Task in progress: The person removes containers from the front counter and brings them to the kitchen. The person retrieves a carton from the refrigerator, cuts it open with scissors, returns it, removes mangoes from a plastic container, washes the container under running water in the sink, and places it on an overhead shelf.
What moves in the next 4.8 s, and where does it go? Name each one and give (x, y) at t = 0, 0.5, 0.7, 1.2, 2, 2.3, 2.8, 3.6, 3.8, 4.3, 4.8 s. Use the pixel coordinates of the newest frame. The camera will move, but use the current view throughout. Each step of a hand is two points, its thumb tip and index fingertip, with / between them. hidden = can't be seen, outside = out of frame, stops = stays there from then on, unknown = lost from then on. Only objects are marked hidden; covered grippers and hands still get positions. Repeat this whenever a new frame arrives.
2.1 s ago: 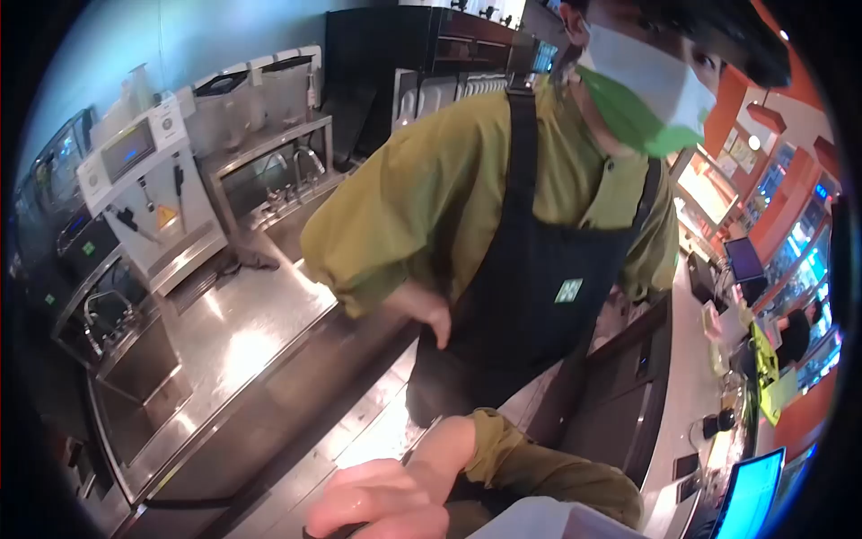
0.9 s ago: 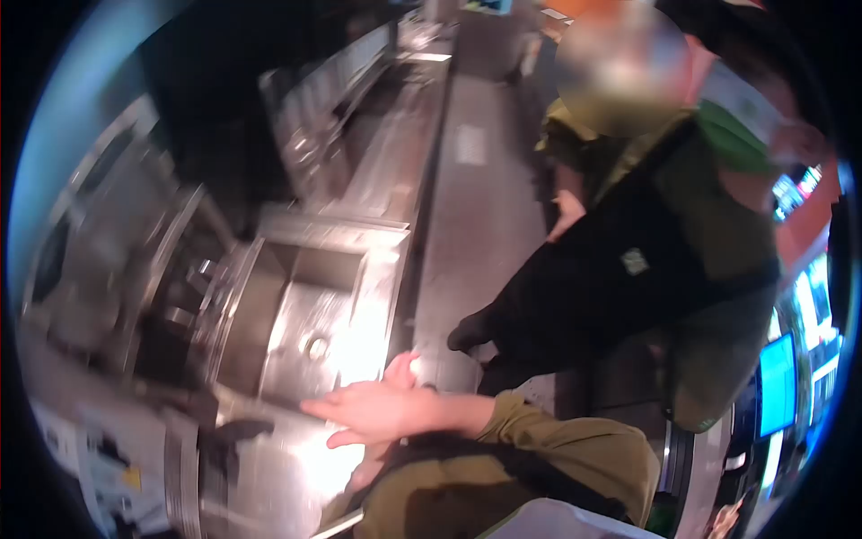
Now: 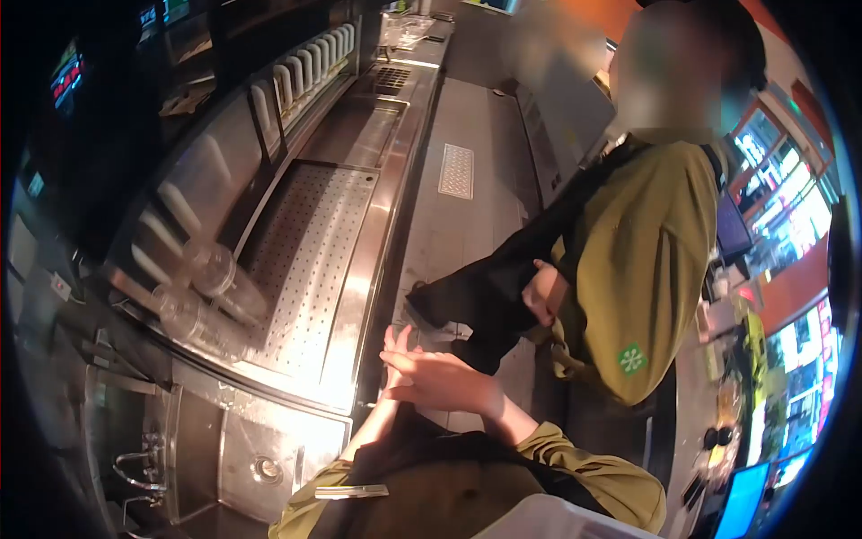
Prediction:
dark-framed translucent sliding door: (202, 195) (202, 195) (202, 195) (202, 195) (202, 195) (202, 195) (202, 195) (202, 195) (202, 195) (189, 214) (223, 169)
left hand: (418, 347)/(405, 327) (389, 257)/(366, 232) (391, 248)/(369, 224) (375, 231)/(350, 227) (371, 226)/(351, 220) (371, 224)/(351, 220) (371, 226)/(350, 223) (501, 440)/(500, 449) (443, 411)/(435, 424) (330, 355)/(323, 376) (334, 358)/(324, 368)
right hand: (394, 388)/(390, 353) (377, 269)/(363, 253) (367, 245)/(345, 232) (388, 166)/(382, 170) (369, 198)/(366, 194) (371, 197)/(370, 194) (371, 200)/(369, 197) (319, 192)/(314, 184) (241, 163)/(243, 171) (238, 147)/(253, 173) (240, 124)/(238, 100)

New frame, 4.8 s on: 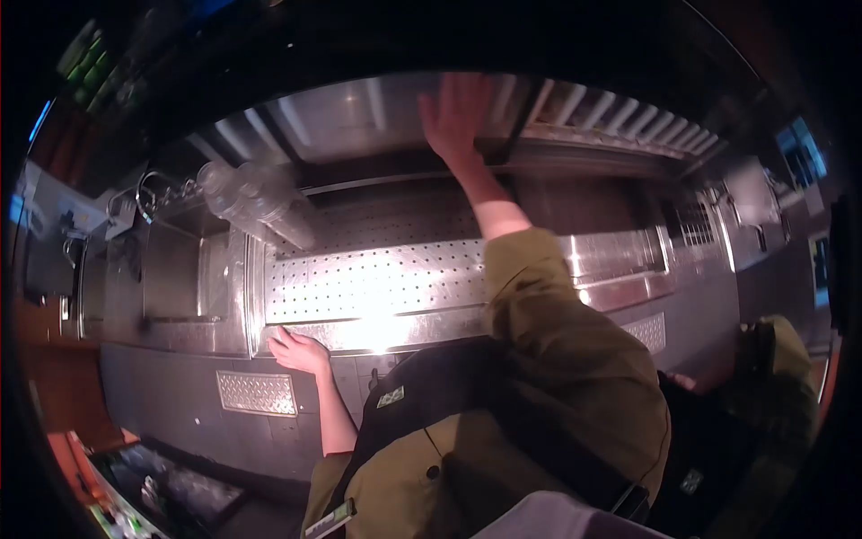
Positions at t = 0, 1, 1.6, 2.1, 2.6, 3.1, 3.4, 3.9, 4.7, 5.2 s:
dark-framed translucent sliding door: (391, 115) (400, 105) (616, 114) (652, 120) stops
narrow clear container with white handle: (505, 105) (505, 105) (505, 105) (505, 105) (497, 82) (522, 96) (517, 174) (431, 311) (327, 321) (316, 317)
long white container lid: hidden hidden hidden hidden hidden hidden (540, 129) (442, 305) (300, 317) (297, 318)
left hand: (290, 334)/(277, 328) (290, 330)/(274, 330) (291, 331)/(276, 330) (290, 332)/(275, 329) (289, 333)/(274, 329) (288, 332)/(274, 329) (296, 335)/(277, 331) (346, 394)/(339, 376) (314, 352)/(291, 293) (315, 343)/(289, 294)
right hand: (424, 95)/(448, 62) (336, 129)/(310, 105) (601, 113)/(600, 87) (594, 81)/(630, 81) (515, 82)/(522, 71) (530, 76)/(526, 70) (568, 222)/(552, 244) (513, 377)/(505, 389) (409, 312)/(396, 318) (549, 71)/(546, 73)

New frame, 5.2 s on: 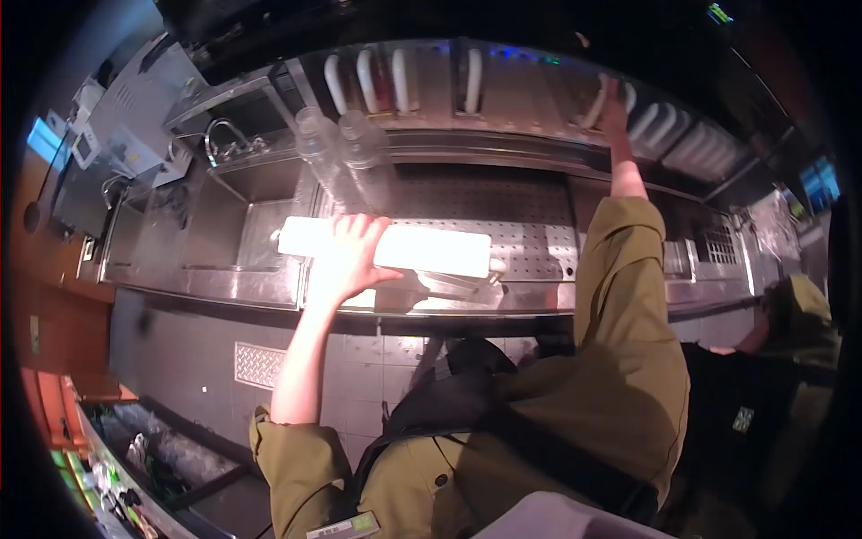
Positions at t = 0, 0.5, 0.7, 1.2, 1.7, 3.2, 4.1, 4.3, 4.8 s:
narrow clear container with white handle: (391, 263) (391, 264) (392, 262) (493, 268) (517, 259) (291, 399) (118, 392) (100, 378) (81, 347)
narrow clear container with white handle: (590, 102) (601, 108) (623, 130) (602, 209) (544, 216) (269, 362) (112, 392) (95, 377) (77, 339)
long white container lid: (387, 247) (386, 247) (389, 245) (498, 247) (527, 232) (284, 395) (111, 390) (96, 377) (77, 346)
long white container lid: hidden hidden (634, 91) (613, 172) (543, 192) (261, 357) (105, 393) (90, 378) (73, 339)
left hand: (397, 275)/(385, 222) (394, 275)/(385, 222) (396, 275)/(388, 223) (501, 279)/(510, 227) (532, 264)/(552, 218) (238, 384)/(244, 372) (115, 408)/(117, 402) (99, 392)/(101, 387) (79, 365)/(81, 361)
right hand: (606, 86)/(603, 88) (606, 74)/(612, 81) (643, 116)/(629, 127) (659, 252)/(644, 263) (624, 244)/(612, 251) (332, 308)/(324, 321) (97, 346)/(101, 354) (83, 342)/(85, 349) (69, 314)/(71, 317)

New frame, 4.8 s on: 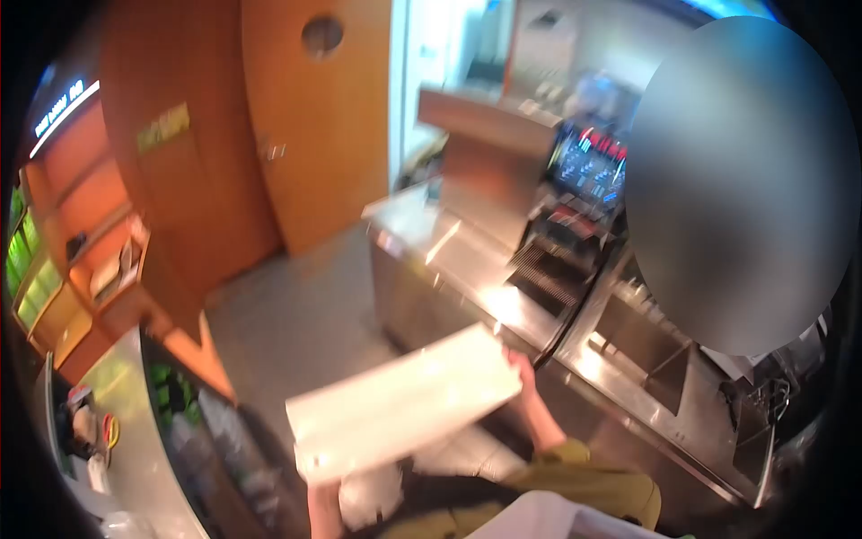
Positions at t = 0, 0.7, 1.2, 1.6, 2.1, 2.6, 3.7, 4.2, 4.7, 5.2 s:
narrow clear container with white handle: (414, 424) (282, 204) (367, 143) (429, 121) (500, 116) (575, 133) (719, 217) (757, 246) (783, 280) (792, 293)
narrow clear container with white handle: (397, 384) (284, 182) (371, 131) (435, 113) (505, 109) (583, 133) (727, 224) (762, 250) (787, 283) (795, 295)
long white container lid: (412, 419) (283, 197) (369, 139) (431, 119) (500, 114) (577, 132) (723, 219) (759, 247) (785, 280) (793, 293)
long white container lid: (396, 379) (284, 176) (373, 127) (436, 110) (506, 107) (585, 132) (729, 224) (763, 250) (788, 284) (796, 296)
left hand: (313, 415)/(321, 406) (236, 216)/(242, 218) (332, 146)/(336, 150) (406, 122)/(409, 125) (481, 110)/(484, 114) (567, 130)/(569, 133) (720, 217)/(720, 220) (755, 237)/(755, 241) (781, 272)/(782, 276) (790, 286)/(790, 289)
right hand: (510, 354)/(492, 357) (340, 174)/(332, 179) (411, 136)/(403, 140) (463, 120)/(458, 123) (527, 118)/(523, 120) (594, 141)/(591, 141) (729, 225)/(730, 229) (769, 262)/(768, 262) (792, 293)/(791, 293) (799, 305)/(798, 304)

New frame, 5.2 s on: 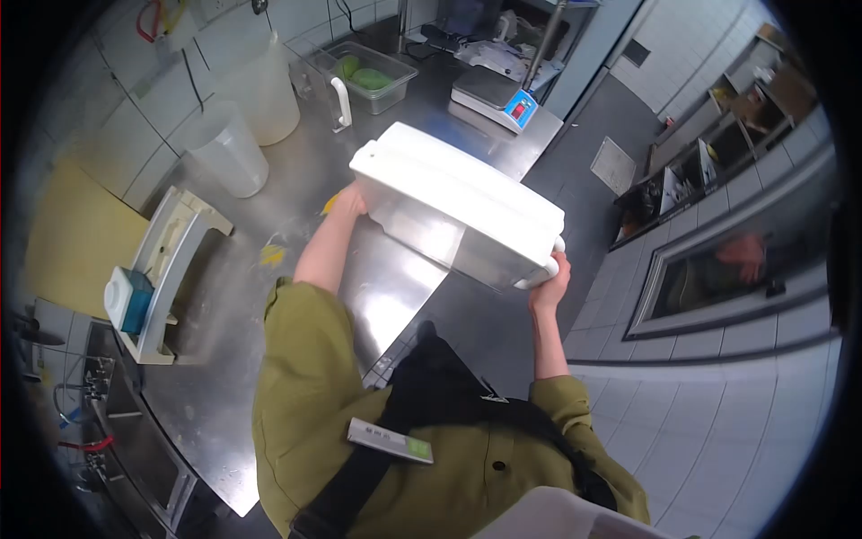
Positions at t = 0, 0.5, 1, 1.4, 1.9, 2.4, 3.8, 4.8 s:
narrow clear container with white handle: (448, 232) (457, 141) (455, 147) (449, 142) (451, 155) (459, 172) stops
narrow clear container with white handle: (474, 182) (474, 122) (474, 122) (474, 122) (474, 122) (473, 124) (520, 140) (520, 140)
long white container lid: (455, 205) (464, 125) (455, 132) (448, 136) (355, 179) (380, 203) stops
long white container lid: (477, 172) (477, 106) (477, 106) (477, 106) (477, 106) (475, 110) (482, 151) (482, 151)
stainless steel refrigerator door: hidden hidden hidden hidden hidden hidden (539, 180) (596, 222)
left hand: (391, 160)/(405, 160) (411, 126)/(407, 119) (509, 141)/(510, 125) (518, 190)/(533, 171) (386, 166)/(373, 151) (525, 189)/(515, 172) (551, 212)/(547, 200) (465, 234)/(455, 229)
right hand: (561, 255)/(543, 257) (527, 200)/(526, 197) (502, 210)/(505, 213) (497, 210)/(500, 212) (498, 212)/(501, 208) (518, 171)/(520, 172) (490, 223)/(481, 221) (634, 230)/(639, 219)

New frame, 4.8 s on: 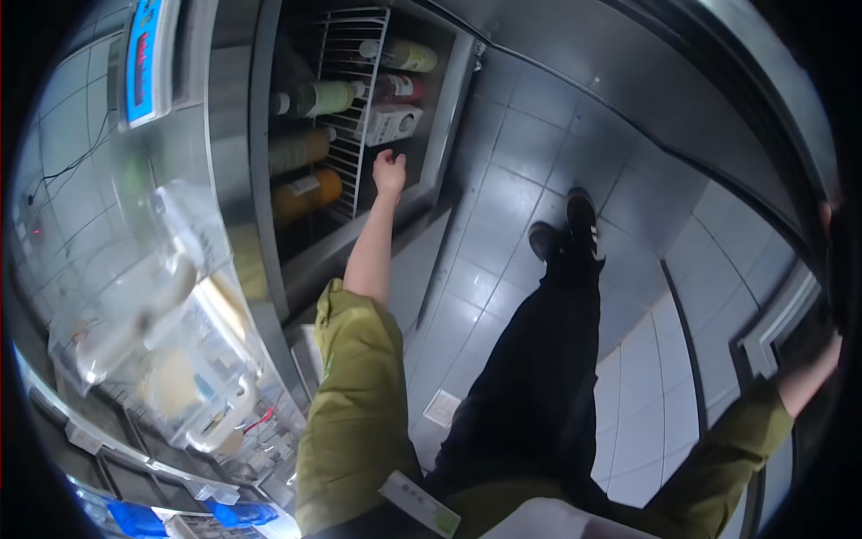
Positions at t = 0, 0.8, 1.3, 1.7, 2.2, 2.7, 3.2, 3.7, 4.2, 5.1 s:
stainless steel refrigerator door: (687, 94) (645, 22) outside stops
white drink carton: (392, 124) (406, 157) outside hidden hidden hidden hidden (104, 505) (97, 476) (87, 480)
small white carton cap: hidden hidden hidden hidden hidden hidden hidden hidden (40, 265) (82, 293)
left hand: (403, 156)/(388, 151) (415, 176)/(383, 167) outside/(224, 498) unknown

